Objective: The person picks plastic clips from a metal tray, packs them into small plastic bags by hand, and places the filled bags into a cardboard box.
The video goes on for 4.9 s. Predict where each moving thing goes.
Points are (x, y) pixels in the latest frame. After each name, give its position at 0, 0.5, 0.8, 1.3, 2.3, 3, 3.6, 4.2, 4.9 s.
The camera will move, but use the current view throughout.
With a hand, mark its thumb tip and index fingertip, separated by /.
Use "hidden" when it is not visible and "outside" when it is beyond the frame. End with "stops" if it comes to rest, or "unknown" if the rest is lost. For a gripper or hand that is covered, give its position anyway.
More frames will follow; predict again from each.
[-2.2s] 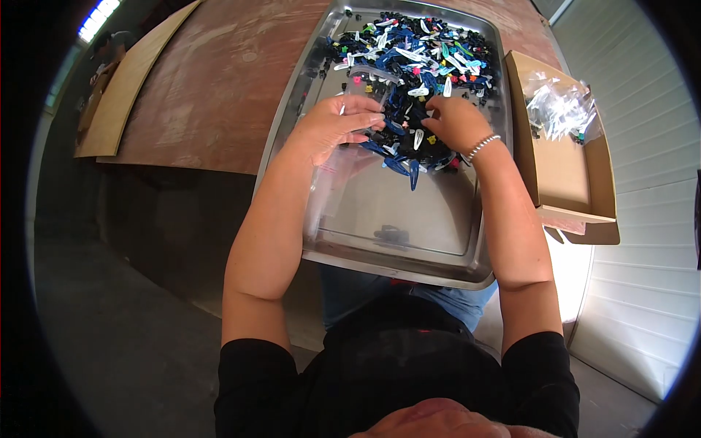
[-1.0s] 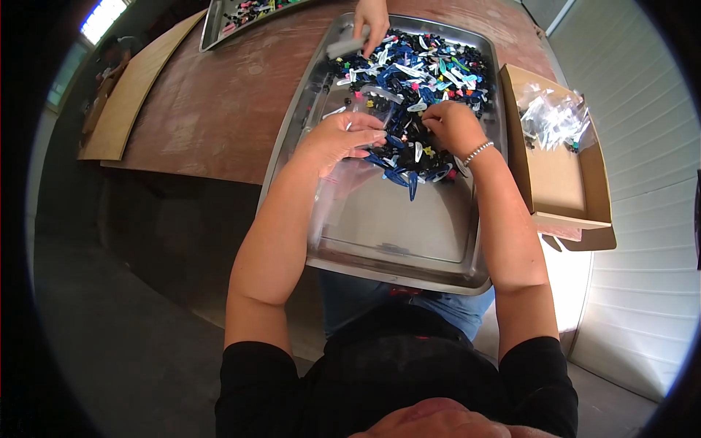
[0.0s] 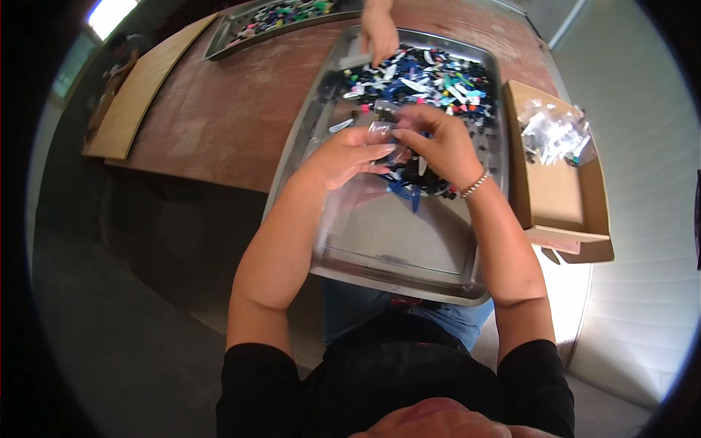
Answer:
small clear plastic bag: (383, 127) (538, 124) (553, 146) hidden hidden hidden hidden hidden hidden
small clear plastic bag: hidden hidden hidden hidden (369, 166) (384, 136) (381, 136) (376, 150) (376, 152)
left hand: (391, 149)/(399, 140) (394, 149)/(399, 147) (393, 150)/(398, 147) (371, 129)/(375, 127) (375, 130)/(377, 136) (376, 141)/(378, 143) (382, 152)/(382, 151) (376, 154)/(382, 145) (387, 170)/(395, 140)
right hand: (397, 135)/(397, 119) (556, 111)/(555, 115) (570, 143)/(572, 144) (457, 139)/(457, 131) (390, 148)/(395, 150) (415, 130)/(402, 113) (396, 142)/(399, 125) (388, 151)/(379, 146) (392, 177)/(386, 169)

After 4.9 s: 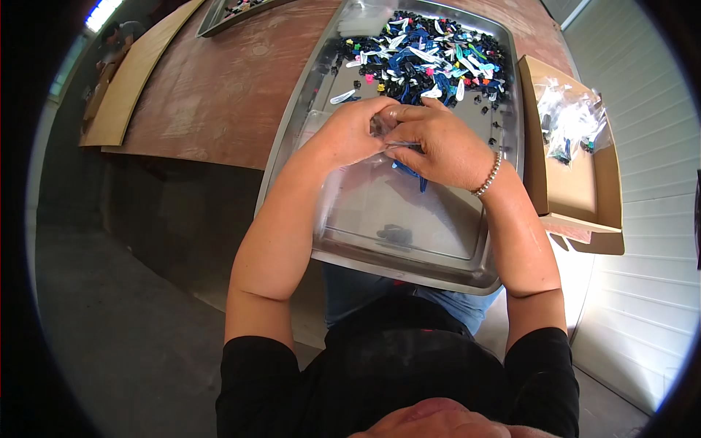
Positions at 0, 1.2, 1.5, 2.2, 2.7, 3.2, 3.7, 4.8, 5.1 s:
small clear plastic bag: (381, 126) (383, 103) (383, 104) (387, 107) (391, 112) (403, 118) (394, 101) (393, 99) (455, 96)
white snap hair clip: hidden hidden hidden hidden hidden (427, 102) (388, 102) (390, 98) (447, 106)
white snap hair clip: hidden hidden hidden (415, 131) (415, 131) (415, 131) (413, 131) (398, 105) (448, 107)
small black claw clip: hidden hidden hidden (432, 92) (412, 103) hidden hidden hidden hidden
left hand: (394, 145)/(402, 112) (378, 124)/(369, 101) (379, 125)/(371, 104) (380, 128)/(372, 104) (384, 134)/(381, 106) (390, 137)/(391, 104) (384, 124)/(379, 90) (392, 127)/(383, 84) (399, 132)/(383, 78)
right hand: (399, 154)/(392, 144) (424, 130)/(420, 112) (416, 134)/(407, 117) (426, 102)/(426, 90) (415, 114)/(406, 95) (423, 83)/(426, 73) (428, 125)/(428, 117) (414, 101)/(415, 106) (488, 73)/(483, 75)

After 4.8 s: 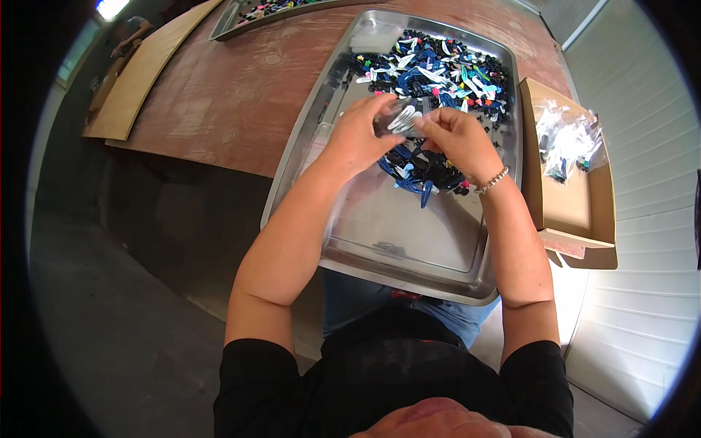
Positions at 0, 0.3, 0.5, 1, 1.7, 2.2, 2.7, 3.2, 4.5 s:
small clear plastic bag: (402, 117) (460, 117) (518, 114) (560, 136) hidden hidden hidden hidden hidden
small clear plastic bag: hidden hidden hidden hidden hidden (345, 186) (404, 140) (402, 135) (403, 129)
white snap hair clip: (400, 116) (452, 126) (514, 123) hidden hidden hidden hidden hidden hidden
white snap hair clip: (407, 123) (454, 127) (519, 126) hidden hidden hidden hidden hidden hidden
left hand: (399, 144)/(393, 102) (406, 149)/(394, 96) (404, 149)/(400, 109) (403, 149)/(405, 119) (375, 123)/(371, 114) (383, 122)/(377, 119) (386, 118)/(392, 124) (392, 127)/(390, 129) (395, 144)/(393, 140)
right hand: (422, 120)/(422, 125) (492, 96)/(487, 98) (551, 97)/(547, 98) (575, 131)/(572, 124) (375, 188)/(360, 180) (376, 171)/(367, 162) (429, 116)/(423, 110) (425, 111)/(424, 93) (418, 122)/(423, 120)

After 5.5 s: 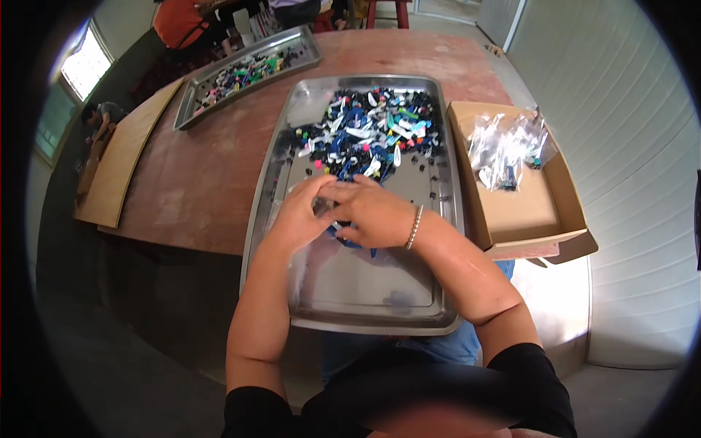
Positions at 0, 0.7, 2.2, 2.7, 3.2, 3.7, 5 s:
small clear plastic bag: (323, 205) (326, 211) (339, 197) (331, 188) (330, 182) (322, 174) (336, 181)
left hand: (336, 213)/(332, 175) (332, 213)/(332, 182) (334, 210)/(327, 190) (324, 203)/(317, 186) (323, 198)/(314, 190) (320, 192)/(310, 186) (333, 197)/(324, 190)
right hand: (346, 237)/(329, 221) (344, 234)/(325, 216) (399, 99)/(409, 100) (400, 126)/(406, 134) (406, 191)/(417, 166) (366, 202)/(363, 190) (388, 171)/(373, 182)

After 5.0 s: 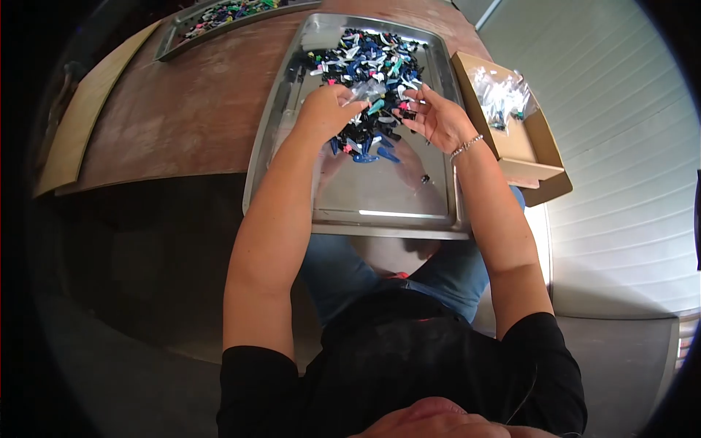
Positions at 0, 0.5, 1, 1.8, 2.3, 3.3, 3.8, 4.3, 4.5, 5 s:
small clear plastic bag: (365, 93) (360, 90) (370, 108) (373, 112) (374, 93) (369, 109) (356, 87) (361, 89) (357, 95) (360, 104)
small pink claw clip: (403, 106) (395, 94) (398, 92) hidden hidden (349, 112) (343, 106) (337, 100) (333, 99) (344, 104)
left hand: (362, 107)/(348, 102) (360, 103)/(348, 99) (371, 115)/(365, 102) (376, 123)/(374, 97) (374, 107)/(363, 86) (371, 121)/(370, 95) (362, 95)/(355, 81) (361, 102)/(350, 85) (357, 105)/(348, 81) (366, 115)/(361, 87)
right hand: (423, 86)/(405, 96) (415, 77)/(405, 78) (422, 77)/(408, 78) (407, 92)/(395, 89) (409, 124)/(406, 116) (403, 99)/(403, 94) (396, 125)/(396, 122) (388, 91)/(389, 88) (394, 86)/(398, 82) (387, 93)/(385, 78)

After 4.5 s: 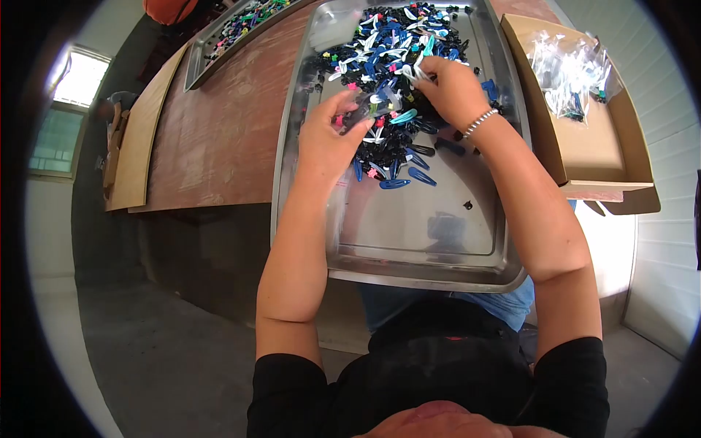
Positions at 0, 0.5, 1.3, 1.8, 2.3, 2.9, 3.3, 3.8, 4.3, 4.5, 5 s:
small clear plastic bag: (368, 109) (372, 121) (523, 53) (576, 106) stops
small pink claw clip: (340, 122) (354, 124) (489, 112) (576, 119) stops
left hand: (369, 123)/(353, 93) (382, 133)/(370, 98) (391, 133)/(369, 89) (388, 126)/(382, 94) unknown
right hand: (418, 83)/(423, 75) (389, 113)/(381, 94) (552, 26)/(546, 20) (589, 70)/(588, 53) (369, 195)/(361, 185) (381, 184)/(377, 186) (380, 189)/(377, 189) (382, 187)/(379, 187) (380, 193)/(378, 188) stops

